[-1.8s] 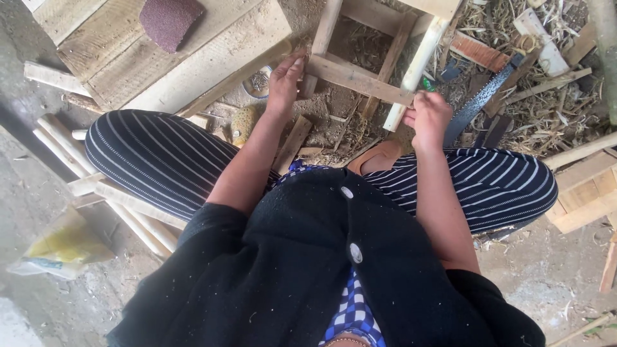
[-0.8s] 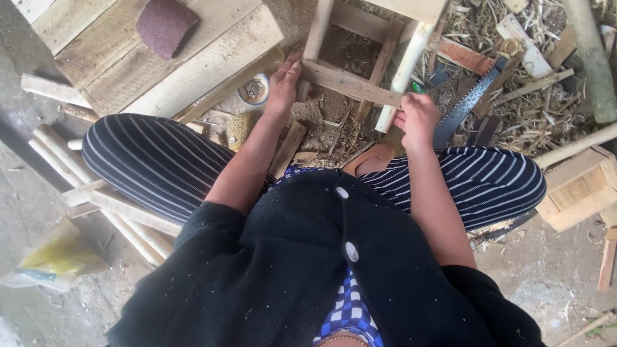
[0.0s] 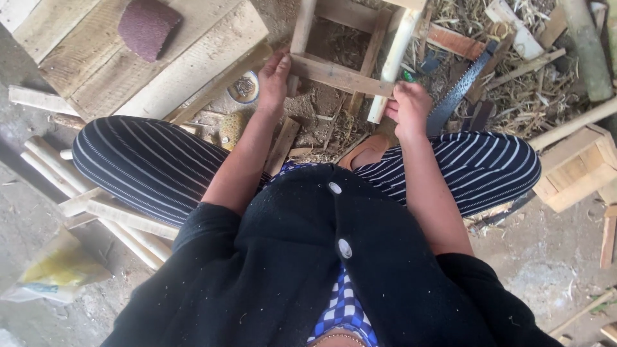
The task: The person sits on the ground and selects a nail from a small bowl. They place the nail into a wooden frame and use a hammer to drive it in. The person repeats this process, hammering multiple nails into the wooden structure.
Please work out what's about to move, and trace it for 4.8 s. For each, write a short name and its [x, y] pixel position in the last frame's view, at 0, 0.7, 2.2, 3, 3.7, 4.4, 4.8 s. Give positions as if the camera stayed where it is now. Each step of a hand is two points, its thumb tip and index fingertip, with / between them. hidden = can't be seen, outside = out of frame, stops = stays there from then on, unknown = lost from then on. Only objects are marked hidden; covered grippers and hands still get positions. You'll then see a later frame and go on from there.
left hand: [285, 58]/[288, 49] [285, 56]/[287, 47] [233, 100]/[242, 98] [247, 98]/[250, 95] [236, 96]/[235, 99] [242, 101]/[249, 94] [244, 102]/[254, 102]
right hand: [395, 87]/[395, 83] [391, 85]/[394, 82] [395, 60]/[405, 43] [378, 70]/[387, 52] [360, 82]/[371, 58] [354, 91]/[363, 65] [354, 91]/[363, 65]

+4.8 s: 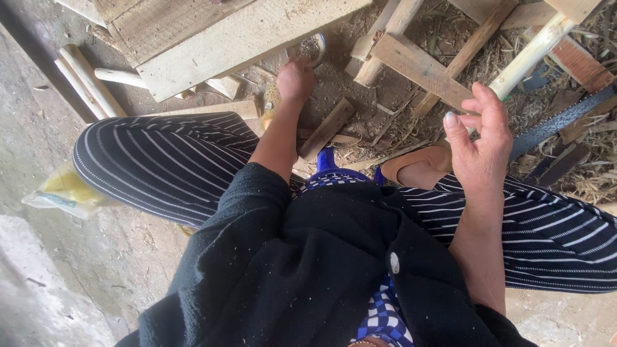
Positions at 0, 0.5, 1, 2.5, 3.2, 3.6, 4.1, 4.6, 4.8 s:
thin metal nail: hidden hidden hidden [407, 118] [424, 124] [415, 127] stops
left hand: [300, 68]/[311, 71] [312, 75]/[311, 66] [309, 68]/[310, 72] [392, 107]/[400, 101] [407, 123]/[420, 108] [412, 124]/[415, 116] [414, 123]/[413, 123] [414, 124]/[414, 128] [398, 122]/[403, 124]
right hand: [451, 115]/[477, 86] [448, 116]/[473, 87] [447, 118]/[471, 89] [408, 133]/[415, 127] [426, 132]/[432, 133] [417, 134]/[421, 134] [421, 130]/[423, 129] [418, 130]/[420, 130] [428, 128]/[424, 129]

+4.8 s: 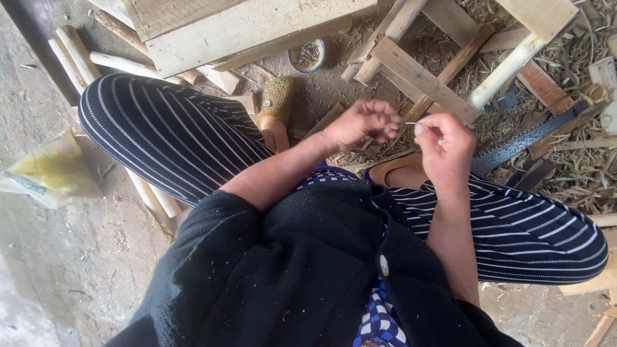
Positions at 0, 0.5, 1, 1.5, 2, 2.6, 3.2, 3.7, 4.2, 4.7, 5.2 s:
small blue-rimmed bowl of nails: [307, 54] [307, 54] [309, 68] [325, 115] [447, 103] [479, 75] [492, 72] [498, 77] [499, 76] [502, 65] [501, 66]
thin metal nail: [411, 123] [433, 139] [452, 127] [479, 112] [518, 89] [495, 61] [494, 64] [494, 66] hidden hidden hidden
left hand: [394, 118]/[398, 122] [303, 70]/[303, 75] [302, 76]/[306, 83] [305, 113]/[298, 126] [399, 91]/[388, 111] [432, 84]/[426, 103] [443, 84]/[435, 101] [450, 89]/[440, 104] [447, 85]/[431, 101] [452, 76]/[438, 96] [452, 77]/[439, 97]
right hand: [422, 123]/[418, 123] [439, 130]/[448, 132] [446, 126]/[451, 129] [485, 121]/[505, 116] [519, 90]/[522, 82] [503, 66]/[503, 51] [479, 84]/[486, 46] [509, 73]/[494, 58] [509, 64]/[513, 50] [495, 83]/[482, 79] [490, 76]/[481, 73]

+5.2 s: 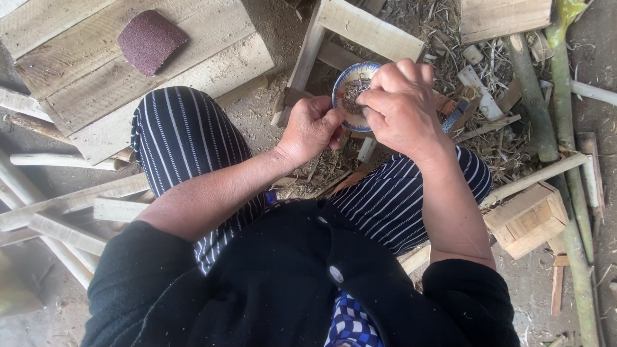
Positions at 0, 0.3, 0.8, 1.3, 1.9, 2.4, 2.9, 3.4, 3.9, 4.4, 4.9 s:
right hand: [368, 103]/[361, 101] [378, 95]/[377, 105] [363, 105]/[353, 101] [361, 103]/[368, 111] [364, 103]/[369, 108] [382, 112]/[370, 115] [383, 104]/[375, 110] [380, 108]/[367, 112] [375, 104]/[366, 111] [375, 112]/[360, 112] [379, 122]/[362, 111]

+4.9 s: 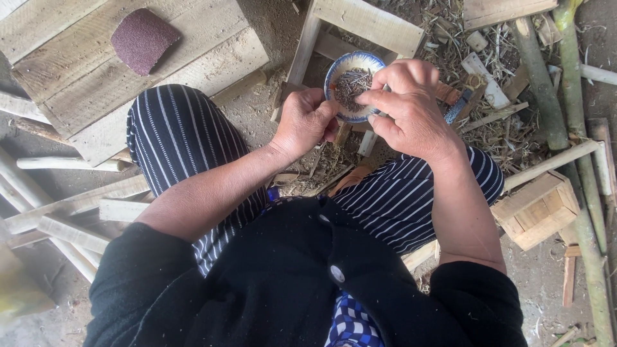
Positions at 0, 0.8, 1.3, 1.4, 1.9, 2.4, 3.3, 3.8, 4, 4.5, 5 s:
small blue-rimmed bowl of nails: [357, 87] [360, 93] [360, 97] stops
right hand: [377, 113]/[359, 103] [355, 115]/[361, 120] [351, 135]/[356, 122] [351, 136]/[358, 121] [357, 105]/[370, 115] [362, 126]/[362, 115] [387, 106]/[379, 103] [364, 109]/[354, 110] [382, 106]/[369, 108] [377, 109]/[365, 104] [384, 99]/[368, 99]

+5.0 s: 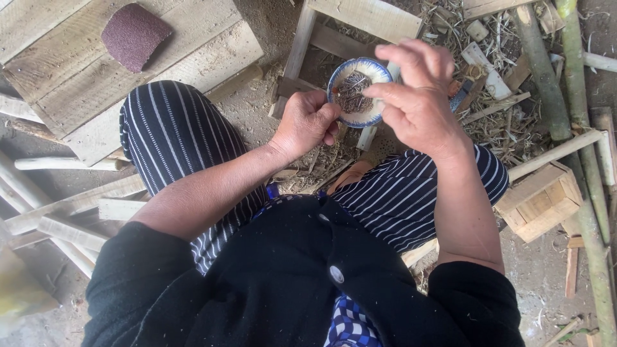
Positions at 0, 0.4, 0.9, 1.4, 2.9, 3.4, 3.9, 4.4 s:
right hand: [382, 93]/[366, 93] [375, 100]/[366, 101] [375, 100]/[374, 90] [371, 104]/[378, 94] [375, 103]/[374, 99] [366, 107]/[371, 97] [371, 105]/[377, 96] [378, 102]/[385, 84]

